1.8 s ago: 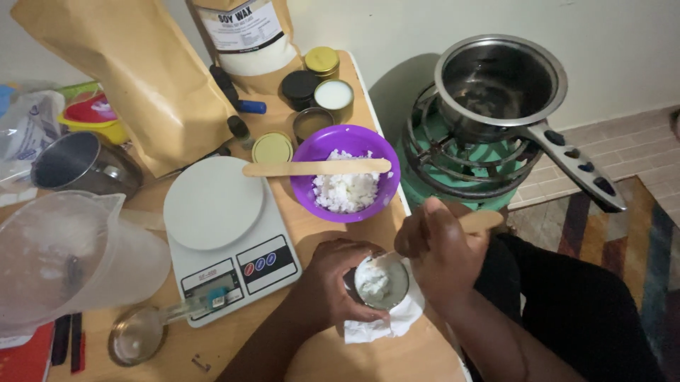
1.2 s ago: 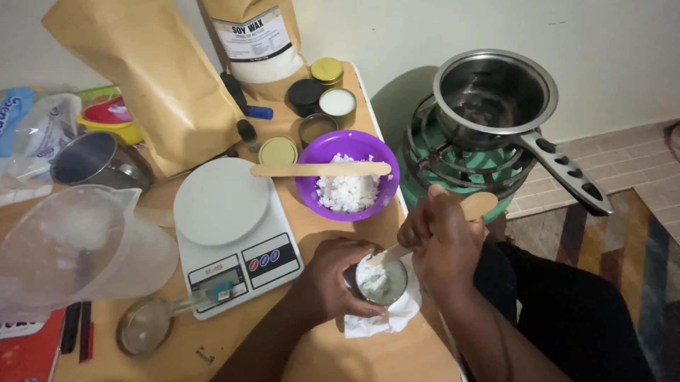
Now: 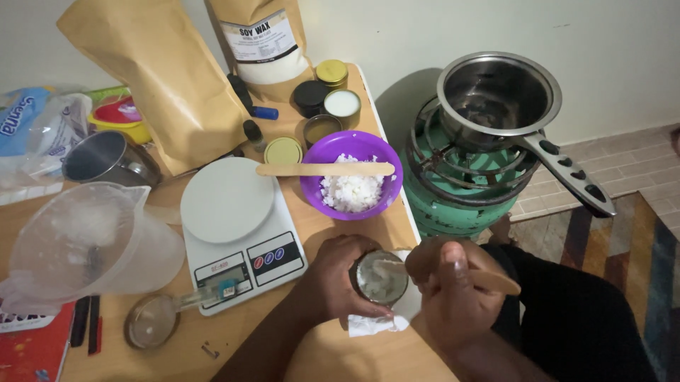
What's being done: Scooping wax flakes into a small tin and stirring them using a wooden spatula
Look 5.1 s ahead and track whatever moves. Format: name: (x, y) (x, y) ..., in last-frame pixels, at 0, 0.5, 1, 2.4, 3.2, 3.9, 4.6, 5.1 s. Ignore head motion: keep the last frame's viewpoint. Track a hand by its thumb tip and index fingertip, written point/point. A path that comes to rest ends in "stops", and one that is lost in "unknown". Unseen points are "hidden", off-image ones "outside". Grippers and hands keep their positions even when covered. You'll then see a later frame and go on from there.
wide wooden spatula: (452, 275) (446, 275) (447, 278) (446, 290) (438, 239) (437, 254) (430, 237) (442, 245)
right hand: (450, 250)/(438, 282) (443, 250)/(431, 287) (441, 250)/(431, 293) (442, 273)/(419, 290) (442, 207)/(436, 231) (435, 224)/(420, 259) (452, 189)/(445, 229) (456, 210)/(443, 239)

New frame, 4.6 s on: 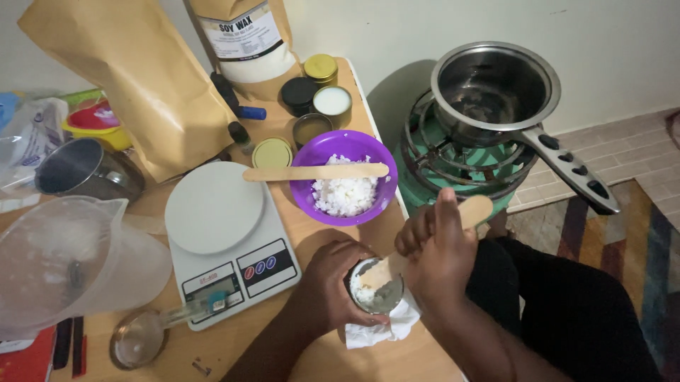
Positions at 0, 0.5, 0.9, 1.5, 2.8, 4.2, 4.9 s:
wide wooden spatula: (427, 242) (439, 251) (442, 249) (442, 248) (436, 254) (452, 278) (457, 269)
left hand: (384, 327)/(375, 264) (384, 325)/(373, 264) (384, 328)/(376, 263) (385, 320)/(376, 263) (382, 328)/(377, 265) (380, 325)/(378, 251) (385, 319)/(377, 261)
right hand: (448, 192)/(442, 233) (453, 215)/(440, 245) (465, 206)/(453, 238) (440, 213)/(427, 249) (448, 215)/(431, 252) (470, 250)/(445, 283) (473, 243)/(432, 272)

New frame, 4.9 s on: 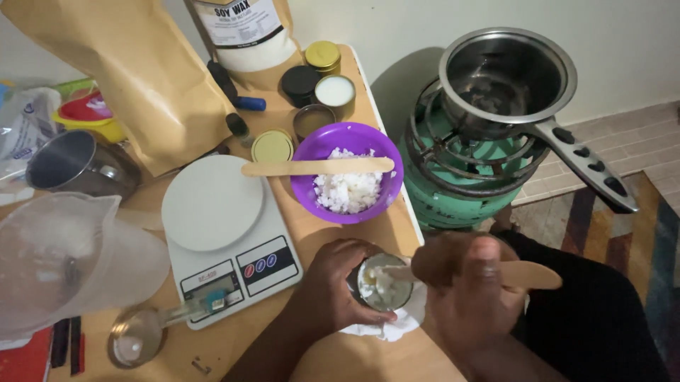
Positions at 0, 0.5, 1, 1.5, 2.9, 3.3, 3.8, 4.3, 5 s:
small metal tin: (384, 282) (382, 285) (383, 284) (383, 284) (368, 274) (357, 198) (349, 161) (340, 157) (343, 159)
wide wooden spatula: (470, 274) (448, 313) (474, 289) (420, 358) (469, 315) (485, 228) (439, 224) (444, 186) (439, 190)
left hand: (389, 320)/(382, 260) (390, 326)/(386, 270) (388, 322)/(382, 260) (383, 327)/(383, 269) (368, 306)/(373, 242) (358, 217)/(361, 160) (333, 182)/(359, 133) (323, 166)/(355, 138) (317, 160)/(361, 138)
right hand: (489, 247)/(442, 275) (442, 293)/(407, 316) (474, 260)/(463, 277) (374, 356)/(382, 358) (431, 336)/(427, 335) (466, 224)/(459, 224) (404, 213)/(397, 211) (438, 162)/(420, 179) (421, 170)/(401, 180)

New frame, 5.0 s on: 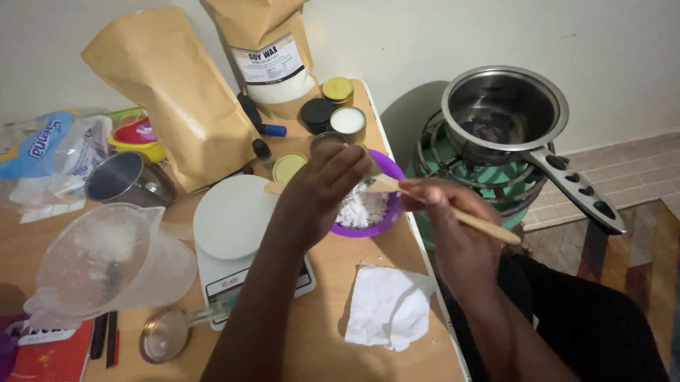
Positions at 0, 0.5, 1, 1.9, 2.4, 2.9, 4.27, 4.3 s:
small metal tin: (358, 178) (360, 175) (355, 165) (338, 157) (353, 166) (347, 167) (360, 191) (359, 190)
wide wooden spatula: (443, 208) (464, 195) (435, 198) (438, 197) (441, 203) (431, 200) (445, 228) (444, 231)
left hand: (335, 179)/(374, 160) (332, 182)/(369, 162) (341, 172)/(355, 150) (324, 169)/(332, 133) (343, 174)/(366, 149) (337, 169)/(357, 145) (361, 195)/(365, 163) (359, 195)/(365, 165)
right hand: (426, 190)/(409, 198) (469, 177)/(442, 191) (465, 186)/(428, 182) (465, 183)/(425, 174) (426, 196)/(409, 191) (450, 189)/(429, 189) (414, 228)/(396, 220) (414, 232)/(395, 227)

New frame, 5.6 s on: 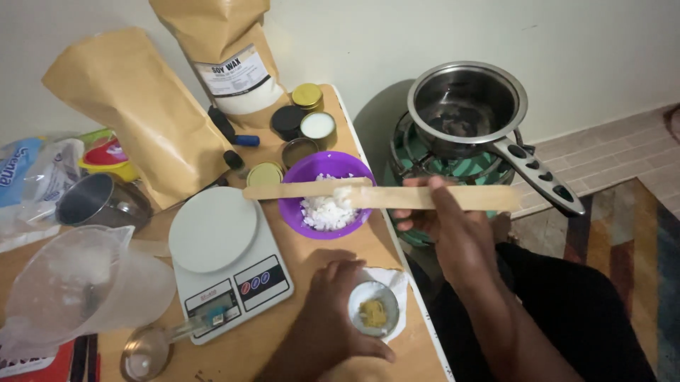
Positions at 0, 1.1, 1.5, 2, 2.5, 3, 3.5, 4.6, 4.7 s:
wide wooden spatula: (430, 198) (423, 204) (424, 206) (426, 204) (427, 207) (384, 237) (315, 274) (405, 229) (406, 229)
left hand: (391, 364)/(368, 268) (308, 250)/(310, 221) (305, 251)/(307, 216) (353, 267)/(349, 258) (347, 272)/(344, 259) (322, 254)/(294, 224) (336, 262)/(316, 231) (287, 212)/(281, 217) (288, 220)/(283, 219)
right hand: (438, 183)/(409, 184) (434, 187)/(400, 194) (433, 189)/(401, 195) (435, 188)/(403, 194) (437, 191)/(405, 196) (367, 245)/(369, 218) (332, 299)/(321, 247) (384, 236)/(378, 226) (390, 225)/(381, 224)

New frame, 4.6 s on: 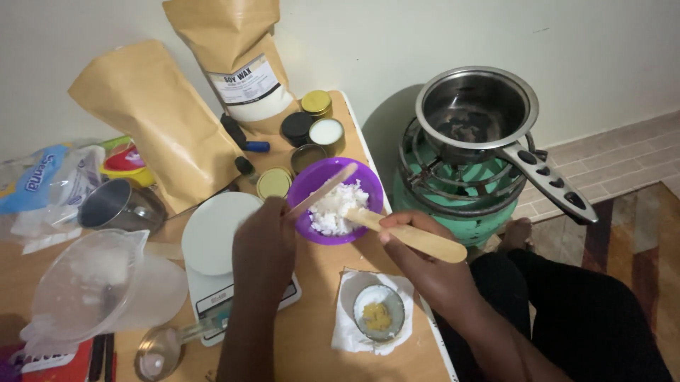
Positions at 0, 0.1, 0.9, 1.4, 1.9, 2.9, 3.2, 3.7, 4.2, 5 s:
wide wooden spatula: (407, 235) (408, 234) (394, 229) (395, 229) (417, 219) (396, 237) (399, 235) (401, 235) (401, 236) (409, 208)
narrow wooden stick: (317, 195) (316, 200) (314, 212) (315, 213) (299, 209) (322, 211) (327, 209) (310, 213) (307, 210) (316, 219)
left hand: (291, 218)/(286, 223) (293, 226)/(288, 225) (301, 247)/(300, 228) (298, 252)/(296, 225) (287, 242)/(283, 224) (303, 248)/(301, 226) (308, 252)/(307, 229) (298, 244)/(295, 223) (299, 241)/(292, 227) (300, 248)/(297, 234)
right hand: (386, 242)/(381, 231) (392, 231)/(384, 229) (387, 224)/(377, 213) (392, 226)/(381, 214) (416, 218)/(405, 200) (383, 248)/(375, 245) (385, 245)/(380, 245) (393, 246)/(394, 250) (390, 243)/(391, 241) (400, 203)/(393, 203)

